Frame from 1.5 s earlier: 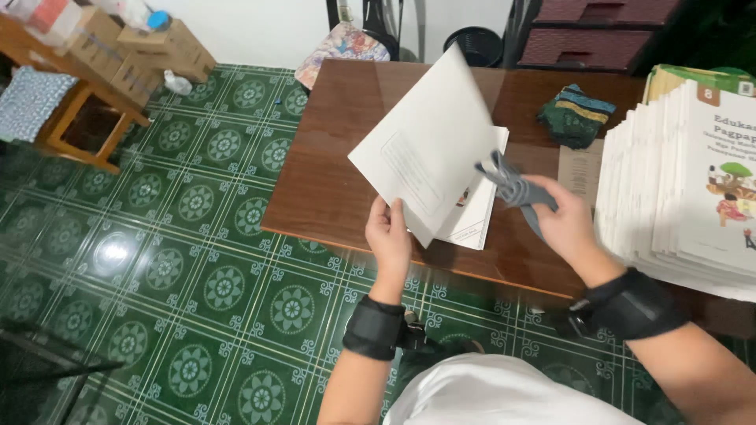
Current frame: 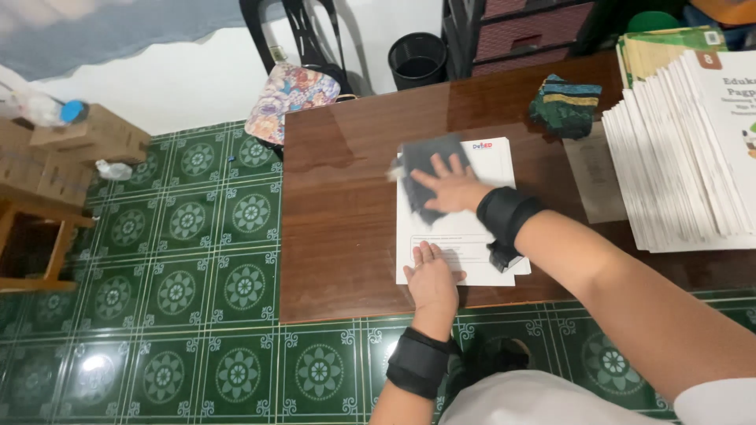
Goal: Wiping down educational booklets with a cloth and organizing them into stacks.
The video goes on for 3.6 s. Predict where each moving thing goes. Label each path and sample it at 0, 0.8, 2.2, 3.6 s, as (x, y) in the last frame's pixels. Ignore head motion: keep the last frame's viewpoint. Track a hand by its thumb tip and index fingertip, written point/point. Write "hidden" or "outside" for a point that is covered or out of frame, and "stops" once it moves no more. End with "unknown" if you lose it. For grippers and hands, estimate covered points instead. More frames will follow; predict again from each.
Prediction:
white Mathematics booklet: (455, 215) (456, 207) (624, 192) outside
gray wiping cloth: (433, 175) (514, 260) (658, 256) (687, 254)
left hand: (463, 276)/(431, 245) (462, 265)/(435, 235) (588, 284)/(583, 222) outside
right hand: (424, 208)/(411, 175) (544, 281)/(512, 269) (598, 253)/(592, 212) outside

